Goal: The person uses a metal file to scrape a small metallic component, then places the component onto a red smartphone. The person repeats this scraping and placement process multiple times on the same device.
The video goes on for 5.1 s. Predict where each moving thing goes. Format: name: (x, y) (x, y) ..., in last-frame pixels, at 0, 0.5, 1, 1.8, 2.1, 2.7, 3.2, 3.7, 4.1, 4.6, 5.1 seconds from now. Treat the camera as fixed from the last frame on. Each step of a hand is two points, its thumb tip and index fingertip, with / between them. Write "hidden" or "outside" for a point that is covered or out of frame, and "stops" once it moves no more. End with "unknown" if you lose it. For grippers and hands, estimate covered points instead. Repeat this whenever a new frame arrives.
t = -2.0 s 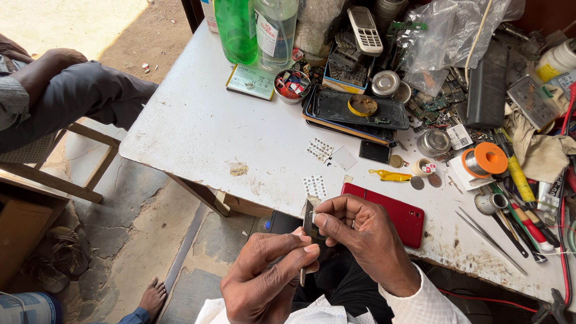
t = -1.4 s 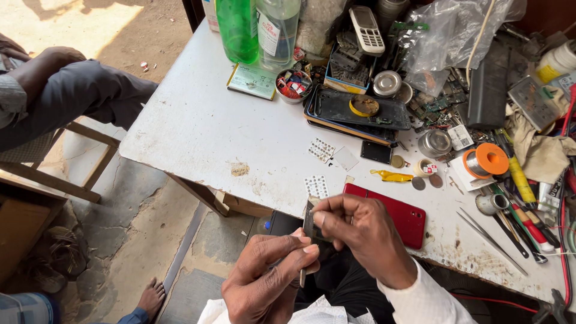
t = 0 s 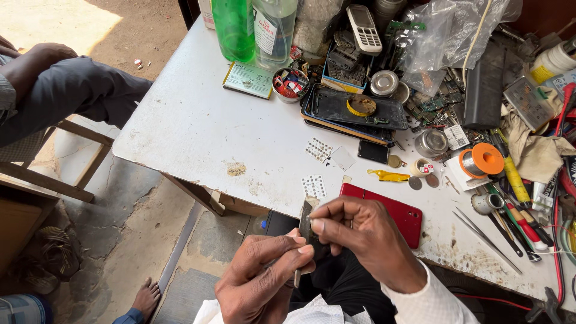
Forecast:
small metallic component: (310, 220) (310, 213) (312, 223) (312, 215) (313, 220) (312, 210) stops
left hand: (301, 261)/(308, 246) (304, 262)/(311, 246) (303, 265)/(314, 248) (311, 262)/(318, 249) (309, 261)/(319, 249) (302, 259)/(310, 245) (304, 259)/(312, 243) (305, 258)/(314, 243) (303, 257)/(315, 240) (306, 254)/(320, 243) (303, 253)/(309, 236)
right hand: (318, 223)/(311, 224) (318, 217)/(312, 214) (322, 227)/(316, 219) (320, 220)/(315, 216) (319, 220)/(313, 218) (319, 212)/(313, 209) (319, 210)/(313, 204) (316, 212)/(311, 212) (319, 212)/(322, 187) (318, 212)/(322, 182) (317, 208)/(327, 178)

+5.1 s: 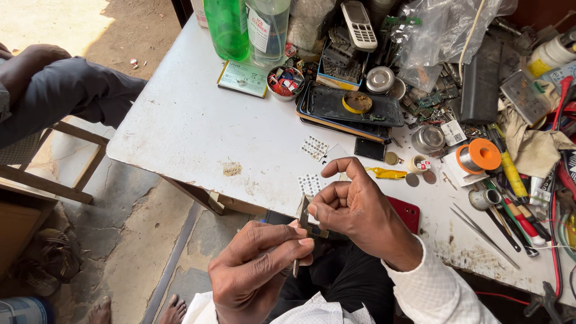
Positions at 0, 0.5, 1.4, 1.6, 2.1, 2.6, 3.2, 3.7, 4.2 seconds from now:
flat metal file: (301, 229) (304, 232) (305, 229) (305, 229) (306, 229) (305, 230) (269, 174) stops
small metallic component: (309, 206) (310, 207) (310, 207) (311, 208) (311, 211) (312, 211) (307, 201) (292, 222) (282, 242)
left hand: (301, 252)/(305, 236) (307, 259)/(313, 243) (307, 255)/(315, 242) (309, 255)/(312, 239) (303, 255)/(313, 241) (305, 257)/(312, 243) (256, 210)/(253, 196) (257, 238)/(240, 215) (274, 247)/(278, 241)
right hand: (314, 207)/(325, 176) (315, 209)/(325, 178) (315, 209)/(319, 175) (316, 207)/(324, 177) (316, 209)/(326, 177) (318, 211)/(329, 185) (318, 210)/(309, 203) (303, 228)/(298, 217) (295, 244)/(289, 238)

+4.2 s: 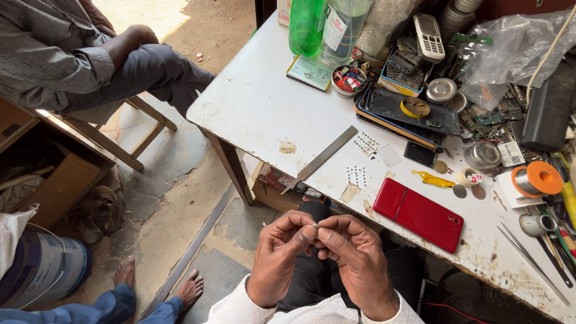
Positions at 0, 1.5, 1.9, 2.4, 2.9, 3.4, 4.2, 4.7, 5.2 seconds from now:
small metallic component: (316, 227) (315, 226) (319, 227) (318, 231) (322, 231) (322, 228) (324, 223) stops
left hand: (309, 229)/(313, 225) (307, 228)/(306, 224) (312, 228)/(315, 224) (307, 220)/(315, 227) (317, 236)/(318, 230) (311, 230)/(315, 228) (318, 230)/(313, 221) (299, 216)/(311, 221) (295, 213)/(293, 208)
right hand: (329, 232)/(323, 225) (327, 230)/(322, 224) (324, 233)/(321, 227) (329, 235)/(325, 228) (332, 232)/(325, 229) (333, 232)/(328, 227) (336, 227)/(331, 221) stops

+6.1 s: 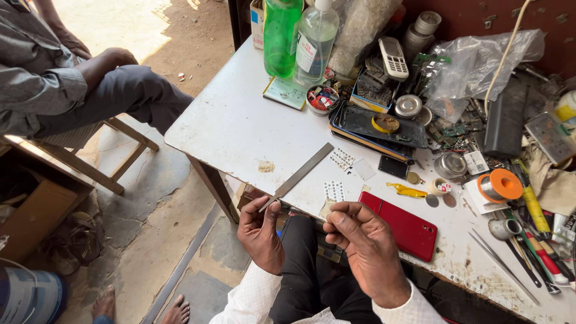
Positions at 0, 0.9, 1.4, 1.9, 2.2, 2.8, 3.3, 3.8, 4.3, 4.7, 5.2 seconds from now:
flat metal file: (299, 176) (287, 199) (310, 222) (313, 223) (314, 223) (317, 223) (318, 224) (315, 224) stops
small metallic component: (328, 211) (322, 193) (362, 189) (323, 214) (321, 218) (322, 215) (323, 217) (319, 219) (329, 212) (329, 211) (324, 213)
left hand: (275, 206)/(267, 200) (295, 205)/(284, 196) (303, 234)/(296, 230) (312, 240)/(300, 232) (314, 240)/(303, 231) (314, 240)/(307, 231) (315, 240)/(310, 232) (310, 239)/(304, 231) stops
right hand: (340, 215)/(331, 210) (329, 198)/(325, 193) (364, 196)/(361, 187) (330, 217)/(326, 214) (327, 218)/(323, 216) (330, 214)/(328, 211) (329, 214)/(330, 210) (325, 218)/(322, 220) (339, 213)/(330, 212) (340, 212)/(331, 207) (330, 218)/(325, 210)

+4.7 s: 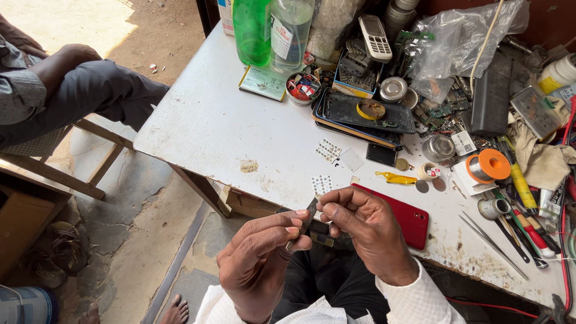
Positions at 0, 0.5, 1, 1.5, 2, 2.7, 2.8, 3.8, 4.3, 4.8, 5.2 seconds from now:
flat metal file: (306, 221) (303, 225) (306, 224) (307, 224) (308, 224) (274, 193) (275, 186) (286, 180) stops
small metallic component: (320, 205) (314, 207) (310, 213) (311, 215) (314, 215) (330, 196) (331, 196) (365, 244) (372, 261) (374, 273) (379, 287)
left hand: (302, 237)/(293, 231) (300, 238)/(291, 230) (305, 239)/(294, 232) (305, 239)/(295, 231) (309, 240)/(301, 230) (248, 196)/(238, 191) (245, 193)/(235, 189) (365, 262)/(371, 236) (358, 261)/(364, 251) (371, 292)/(367, 282) (370, 294)/(376, 284)
right hand: (330, 206)/(321, 200) (321, 213)/(315, 204) (315, 213)/(313, 210) (314, 213)/(314, 211) (316, 213)/(318, 208) (341, 202)/(333, 194) (342, 200)/(335, 195) (375, 255)/(384, 236) (386, 269)/(403, 251) (386, 284)/(401, 262) (387, 295)/(407, 273)

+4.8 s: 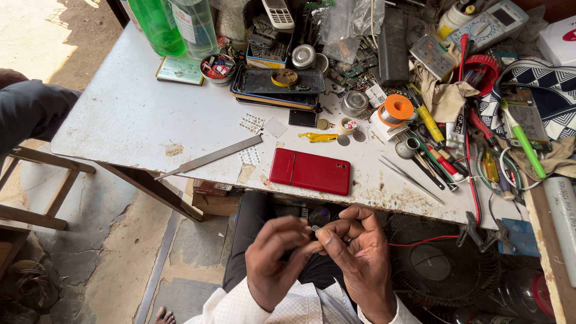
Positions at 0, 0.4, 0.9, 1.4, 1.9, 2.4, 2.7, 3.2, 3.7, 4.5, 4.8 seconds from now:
small metallic component: (316, 229) (322, 240) (333, 239) (372, 188) (343, 181) (357, 194) (358, 204) (349, 186) (345, 178) (347, 177) (351, 176)
left hand: (313, 245)/(306, 235) (314, 248)/(319, 238) (268, 219)/(292, 240) (269, 255)/(258, 246) (322, 206)/(324, 153) (320, 213)/(318, 191) (317, 224)/(314, 215) (321, 215)/(308, 202) (325, 208)/(321, 178) (327, 210)/(343, 170) (327, 212)/(342, 170)
right hand: (326, 235)/(340, 214) (331, 246)/(347, 222) (343, 247)/(349, 228) (374, 196)/(374, 188) (352, 189)/(350, 181) (371, 202)/(371, 193) (369, 211)/(370, 199) (359, 197)/(357, 184) (354, 185)/(352, 178) (354, 185)/(352, 178) (361, 179)/(365, 155)

